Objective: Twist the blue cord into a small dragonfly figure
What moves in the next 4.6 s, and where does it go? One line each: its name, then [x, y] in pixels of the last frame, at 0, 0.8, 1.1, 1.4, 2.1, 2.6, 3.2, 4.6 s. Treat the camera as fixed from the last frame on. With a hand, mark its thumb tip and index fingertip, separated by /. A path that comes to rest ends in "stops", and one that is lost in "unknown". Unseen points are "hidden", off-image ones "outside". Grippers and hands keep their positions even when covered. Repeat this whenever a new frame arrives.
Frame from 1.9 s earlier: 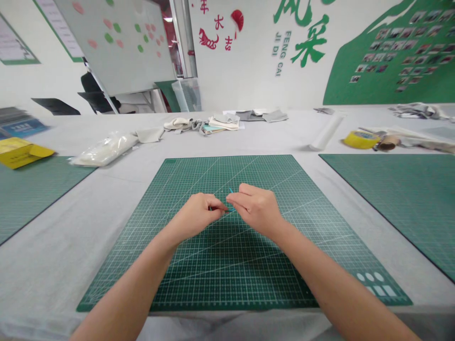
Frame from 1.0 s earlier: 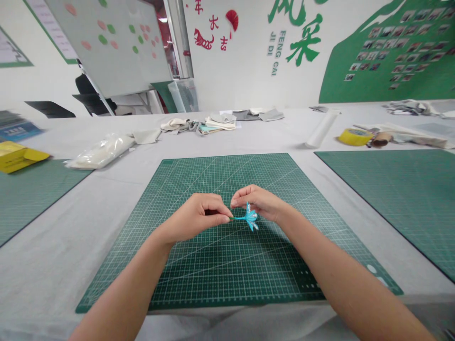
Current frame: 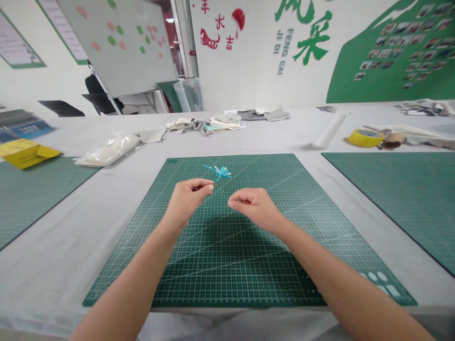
blue cord dragonfly figure: [220, 173] [232, 188] [240, 207] [247, 218] [250, 211] [228, 177] [232, 188] [255, 230]
left hand: [215, 187]/[215, 185] [223, 201]/[227, 202] [226, 212]/[233, 214] [228, 217]/[234, 224] [232, 215]/[235, 220] [219, 191]/[221, 187] [220, 198]/[225, 198] [235, 228]/[239, 232]
right hand: [230, 203]/[229, 210] [234, 199]/[229, 205] [237, 194]/[231, 198] [236, 194]/[233, 201] [234, 206]/[237, 211] [231, 207]/[233, 211] [232, 204]/[229, 208] [239, 209]/[238, 211]

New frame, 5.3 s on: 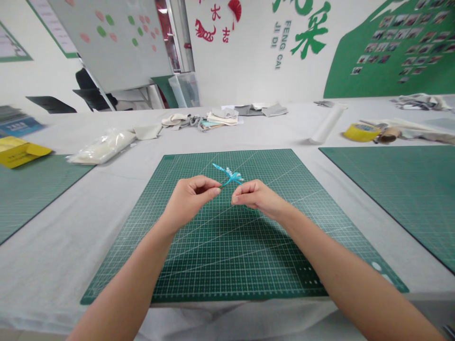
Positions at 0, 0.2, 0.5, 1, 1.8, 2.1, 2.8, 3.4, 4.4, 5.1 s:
blue cord dragonfly figure: [232, 177] [226, 173] [224, 174] [229, 186] [246, 227] [248, 218] [231, 178] [224, 175] [246, 216] [238, 189]
left hand: [221, 190]/[222, 190] [217, 187]/[218, 183] [216, 187]/[219, 184] [222, 200]/[228, 202] [227, 225]/[233, 230] [228, 220]/[232, 223] [220, 191]/[221, 191] [216, 188]/[217, 186] [227, 214]/[232, 222] [224, 198]/[226, 201]
right hand: [233, 201]/[234, 203] [232, 201]/[234, 203] [227, 203]/[229, 207] [234, 194]/[229, 200] [233, 205]/[233, 209] [236, 204]/[237, 207] [232, 202]/[234, 205] [227, 205]/[227, 213] [234, 196]/[234, 203] [235, 197]/[241, 200]

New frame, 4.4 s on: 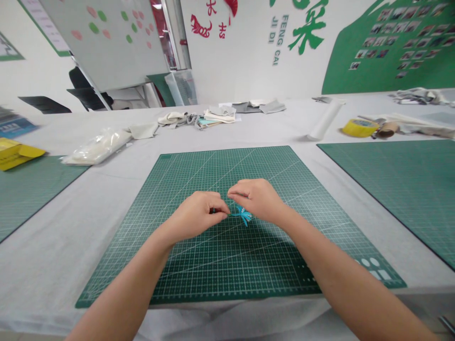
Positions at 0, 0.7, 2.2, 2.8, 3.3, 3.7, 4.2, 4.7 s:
blue cord dragonfly figure: [243, 215] [235, 187] [236, 196] [244, 223] [231, 183] [217, 171] [225, 184] [238, 203]
left hand: [224, 213]/[230, 222] [220, 197]/[223, 200] [221, 203]/[228, 206] [226, 222]/[233, 229] [218, 195]/[219, 198] [210, 185]/[212, 181] [215, 193]/[218, 193] [222, 209]/[228, 211]
right hand: [232, 194]/[231, 202] [232, 196]/[238, 199] [234, 186]/[228, 190] [230, 196]/[227, 199] [230, 194]/[234, 200] [226, 203]/[226, 209] [228, 197]/[225, 201] [232, 188]/[229, 194]

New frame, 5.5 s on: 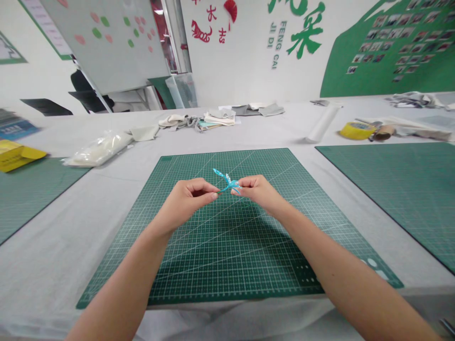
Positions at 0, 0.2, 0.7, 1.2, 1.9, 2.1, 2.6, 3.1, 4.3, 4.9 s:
blue cord dragonfly figure: [230, 184] [222, 174] [220, 175] [231, 195] [244, 215] [241, 203] [223, 175] [224, 178] [243, 216] [239, 203]
left hand: [218, 196]/[220, 197] [214, 188]/[215, 186] [212, 188]/[214, 185] [222, 204]/[228, 206] [226, 218]/[233, 224] [225, 209]/[229, 213] [216, 190]/[216, 184] [215, 193]/[217, 191] [225, 218]/[232, 222] [223, 208]/[228, 211]
right hand: [233, 192]/[234, 196] [230, 194]/[231, 197] [225, 204]/[225, 208] [232, 191]/[229, 199] [234, 195]/[230, 198] [235, 194]/[233, 198] [227, 203]/[228, 209] [228, 202]/[227, 207] [231, 194]/[229, 198] [233, 195]/[233, 199]

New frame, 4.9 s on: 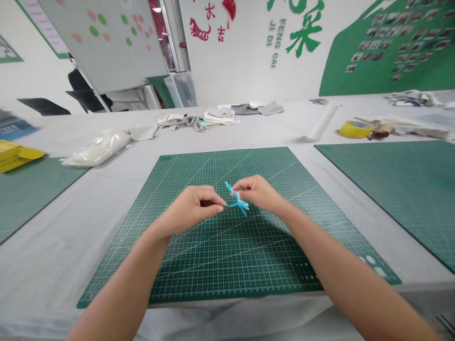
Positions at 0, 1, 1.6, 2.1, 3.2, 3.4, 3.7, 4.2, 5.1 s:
blue cord dragonfly figure: [239, 202] [225, 186] [242, 215] [240, 202] [224, 182] [226, 185] [238, 204] [242, 216] [219, 171]
left hand: [222, 206]/[228, 210] [215, 197]/[221, 197] [224, 217]/[232, 222] [223, 209]/[228, 211] [215, 192]/[217, 190] [216, 196]/[220, 195] [221, 210]/[230, 212] [224, 218]/[233, 223] [214, 186]/[215, 183]
right hand: [233, 194]/[232, 198] [229, 196]/[229, 201] [231, 194]/[229, 198] [234, 194]/[233, 199] [227, 202]/[227, 207] [228, 198]/[227, 203] [231, 190]/[229, 197] [230, 195]/[228, 200] [228, 199]/[229, 203]

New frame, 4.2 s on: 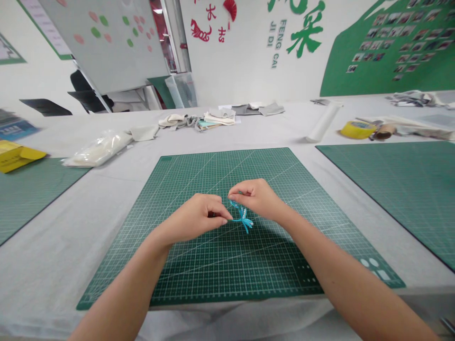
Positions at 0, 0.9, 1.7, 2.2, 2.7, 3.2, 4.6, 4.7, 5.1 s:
blue cord dragonfly figure: [243, 218] [219, 172] [228, 178] [229, 178] [238, 172] [234, 176] [226, 180] [226, 180] [223, 174]
left hand: [225, 220]/[234, 225] [215, 187]/[216, 184] [226, 193]/[228, 192] [226, 190]/[225, 194] [230, 198]/[233, 199] [231, 196]/[234, 196] [227, 190]/[228, 198] [226, 190]/[227, 198] [224, 188]/[223, 194]
right hand: [231, 196]/[228, 201] [229, 200]/[230, 204] [224, 188]/[219, 186] [227, 185]/[229, 190] [236, 181]/[238, 183] [231, 185]/[235, 188] [229, 188]/[231, 190] stops

